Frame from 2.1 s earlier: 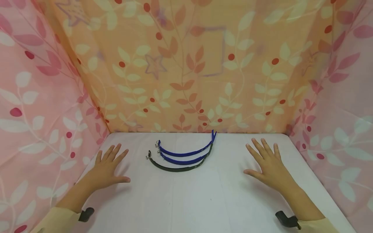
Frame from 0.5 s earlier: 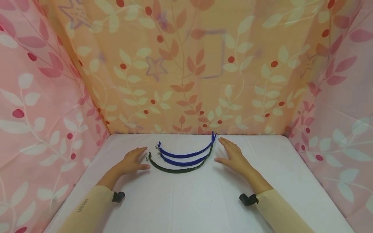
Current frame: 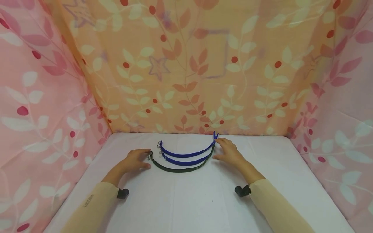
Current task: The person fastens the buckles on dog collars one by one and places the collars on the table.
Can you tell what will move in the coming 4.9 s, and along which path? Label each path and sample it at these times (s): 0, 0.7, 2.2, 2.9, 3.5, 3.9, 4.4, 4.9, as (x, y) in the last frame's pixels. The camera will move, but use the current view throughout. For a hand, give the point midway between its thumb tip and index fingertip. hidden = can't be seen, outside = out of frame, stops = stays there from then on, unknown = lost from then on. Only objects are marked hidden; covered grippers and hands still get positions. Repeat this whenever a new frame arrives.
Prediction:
dark green dog collar: (181, 170) (181, 172) (191, 180) (213, 196) (212, 203) (212, 208) (204, 199) (203, 191)
left hand: (149, 158) (149, 158) (148, 154) (187, 166) (204, 183) (205, 185) (193, 171) (194, 171)
right hand: (213, 149) (212, 150) (235, 160) (221, 164) (210, 187) (207, 185) (212, 179) (212, 180)

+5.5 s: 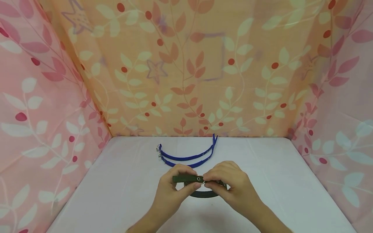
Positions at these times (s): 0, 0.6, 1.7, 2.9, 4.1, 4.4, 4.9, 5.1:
dark green dog collar: (203, 194) (204, 202) (199, 199) (197, 203) (198, 200) (201, 199) (204, 198) (203, 196)
left hand: (197, 181) (193, 178) (199, 179) (198, 181) (196, 179) (191, 176) (180, 168) (180, 167)
right hand: (203, 184) (204, 185) (212, 170) (214, 178) (204, 180) (206, 178) stops

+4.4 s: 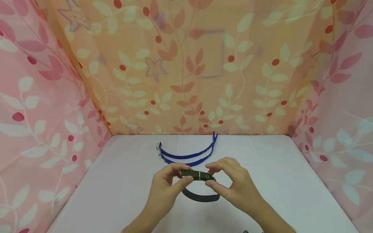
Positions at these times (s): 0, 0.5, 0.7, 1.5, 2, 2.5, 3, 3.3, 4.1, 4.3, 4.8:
left hand: (191, 175) (179, 167) (179, 166) (198, 179) (202, 184) (204, 186) (204, 184) (203, 184) (198, 179) stops
right hand: (206, 177) (207, 177) (208, 177) (205, 178) (206, 179) (207, 179) (207, 177) (206, 177) (204, 179) (206, 177) (211, 183)

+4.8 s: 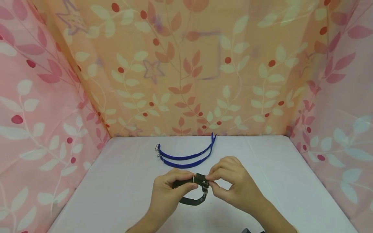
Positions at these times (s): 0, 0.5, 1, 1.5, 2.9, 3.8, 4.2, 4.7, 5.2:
dark green dog collar: (192, 202) (192, 203) (192, 193) (193, 188) (197, 168) (198, 170) (194, 166) (177, 169) (166, 175)
left hand: (195, 182) (198, 185) (195, 184) (189, 179) (181, 162) (182, 169) (178, 170) (161, 172) (153, 177)
right hand: (209, 183) (205, 186) (202, 183) (205, 182) (216, 175) (215, 169) (210, 164) (191, 168) (178, 173)

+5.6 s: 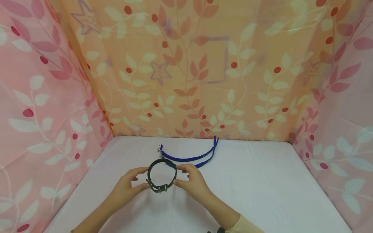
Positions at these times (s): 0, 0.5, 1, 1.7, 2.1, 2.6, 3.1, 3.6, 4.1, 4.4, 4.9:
left hand: (149, 178) (146, 174) (146, 175) (146, 179) (145, 179) (142, 181) (141, 178) (148, 167) (157, 157) (159, 155) (162, 156)
right hand: (173, 175) (169, 173) (167, 175) (166, 177) (166, 177) (166, 179) (173, 178) (184, 170) (205, 156) (212, 151) (215, 149)

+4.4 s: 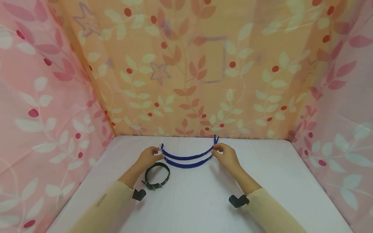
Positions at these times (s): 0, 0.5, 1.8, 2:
left hand: (159, 153) (163, 155) (164, 150) (166, 149)

